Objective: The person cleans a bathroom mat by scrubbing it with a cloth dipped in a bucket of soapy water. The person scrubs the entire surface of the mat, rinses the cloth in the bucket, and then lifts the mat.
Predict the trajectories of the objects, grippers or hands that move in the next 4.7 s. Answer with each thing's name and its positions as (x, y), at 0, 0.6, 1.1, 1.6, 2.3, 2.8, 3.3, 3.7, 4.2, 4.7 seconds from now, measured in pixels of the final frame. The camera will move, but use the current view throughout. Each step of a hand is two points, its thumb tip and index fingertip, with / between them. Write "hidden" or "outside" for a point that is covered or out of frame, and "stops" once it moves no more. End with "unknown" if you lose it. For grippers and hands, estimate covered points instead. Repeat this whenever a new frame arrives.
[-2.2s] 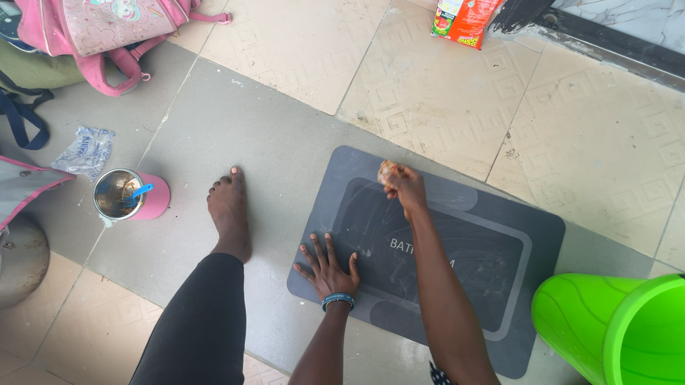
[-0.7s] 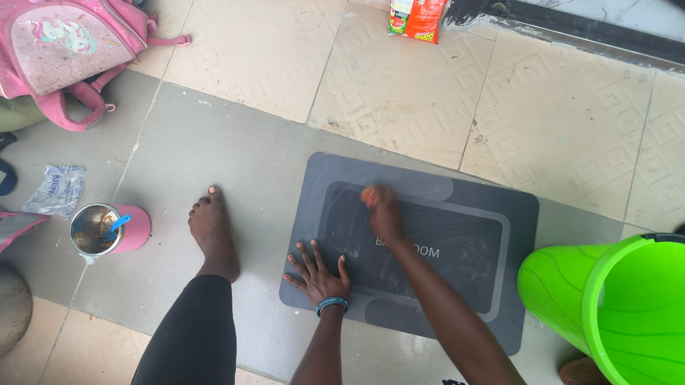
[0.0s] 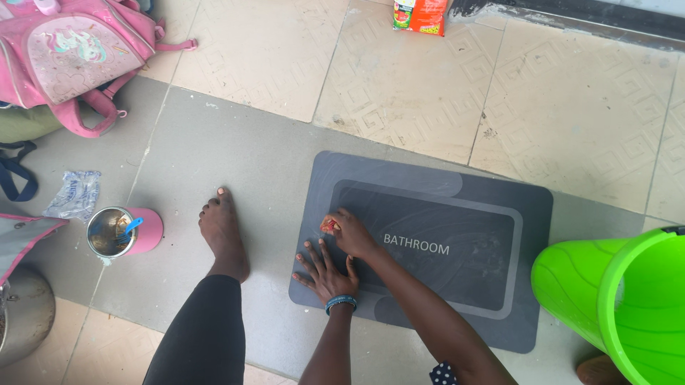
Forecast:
small crumpled beige and red cloth: (330, 226) (372, 237) (423, 171) (409, 208) (467, 213) (394, 208) (398, 229) (424, 209) (490, 195) (449, 202)
right hand: (339, 232)/(328, 218) (385, 253)/(371, 236) (428, 185)/(426, 166) (420, 213)/(423, 194) (460, 238)/(463, 208) (406, 227)/(387, 213) (403, 247)/(390, 231) (421, 229)/(411, 210) (487, 216)/(481, 194) (458, 219)/(443, 205)

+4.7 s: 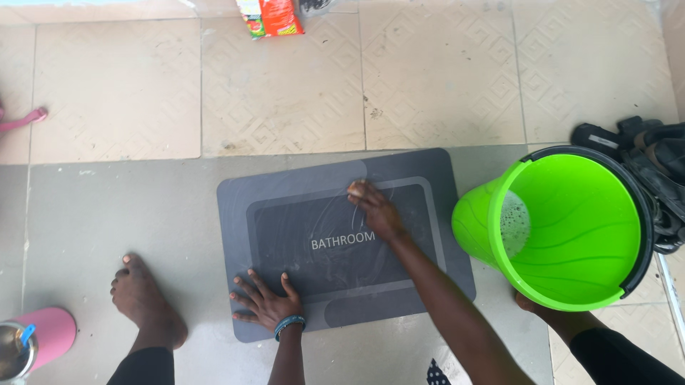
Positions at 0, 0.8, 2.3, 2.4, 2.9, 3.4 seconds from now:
small crumpled beige and red cloth: (356, 190) (413, 159) (420, 156) (435, 156) (440, 266) (447, 263)
right hand: (369, 203)/(352, 195) (415, 180)/(402, 162) (418, 179)/(410, 156) (423, 177)/(431, 149) (429, 278)/(429, 253) (431, 273)/(430, 251)

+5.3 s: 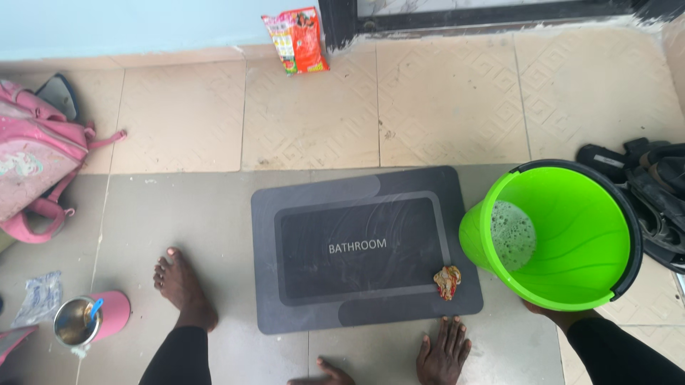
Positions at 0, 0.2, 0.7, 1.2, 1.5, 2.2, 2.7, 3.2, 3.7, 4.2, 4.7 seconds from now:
small crumpled beige and red cloth: (447, 281) (447, 281) (447, 281) (463, 299) (479, 289) (448, 275) (416, 298) (383, 310) (399, 340) (406, 351) (418, 342)
right hand: (459, 307)/(463, 293) (425, 332)/(443, 315) (424, 327)/(443, 309) (444, 283)/(451, 277) (470, 260)/(471, 263) (443, 273)/(438, 258) (421, 293)/(415, 278) (395, 303)/(385, 288) (405, 332)/(403, 314) (398, 342)/(411, 324) (422, 317)/(427, 303)

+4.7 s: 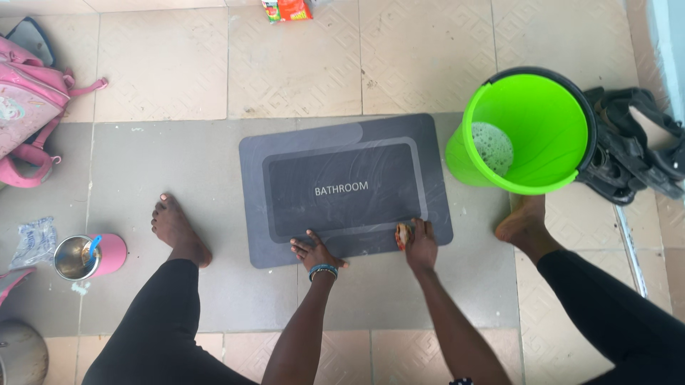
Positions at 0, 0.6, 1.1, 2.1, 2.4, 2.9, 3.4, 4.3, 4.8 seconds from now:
small crumpled beige and red cloth: (404, 234) (419, 224) (419, 214) (346, 230) (402, 201) (398, 186) (338, 211) (378, 173) (393, 223)
left hand: (348, 264)/(305, 228) (350, 259)/(303, 229) (349, 258)/(301, 228) (353, 255)/(303, 228) (324, 247)/(277, 225) stops
right hand: (408, 232)/(413, 219) (411, 228)/(421, 221) (407, 215)/(418, 211) (359, 236)/(344, 229) (392, 214)/(389, 201) (396, 204)/(395, 187) (355, 221)/(339, 207) (393, 184)/(380, 175) (387, 241)/(396, 220)

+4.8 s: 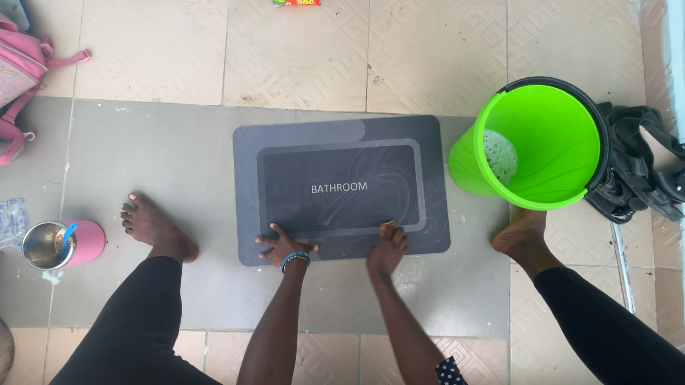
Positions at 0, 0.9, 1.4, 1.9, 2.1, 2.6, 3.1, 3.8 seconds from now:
small crumpled beige and red cloth: (389, 229) (375, 185) (326, 261) (342, 244) (342, 238) (292, 226) (322, 224) (299, 219)
left hand: (319, 248)/(269, 225) (321, 252)/(271, 230) (319, 253)/(271, 230) (319, 244)/(305, 237) (342, 248)/(333, 234) (299, 231)/(291, 223) (317, 232)/(320, 220) (302, 227)/(302, 215)
right hand: (381, 247)/(391, 226) (374, 190)/(377, 180) (341, 266)/(327, 257) (358, 241)/(361, 232) (377, 244)/(379, 248) stops

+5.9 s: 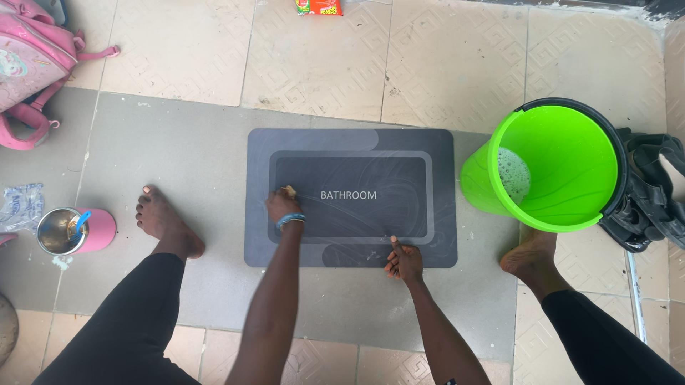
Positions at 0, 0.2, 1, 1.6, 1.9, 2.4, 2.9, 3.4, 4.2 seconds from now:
small crumpled beige and red cloth: (288, 192) (369, 217) (365, 228) (257, 198) (274, 225) (286, 184) (309, 237) (300, 231) (315, 228)
left hand: (294, 196)/(290, 191) (362, 221)/(363, 216) (361, 233)/(364, 228) (260, 203)/(257, 195) (281, 231)/(274, 227) (282, 190)/(283, 180) (308, 242)/(303, 231) (289, 225)/(297, 221) (312, 233)/(311, 218)

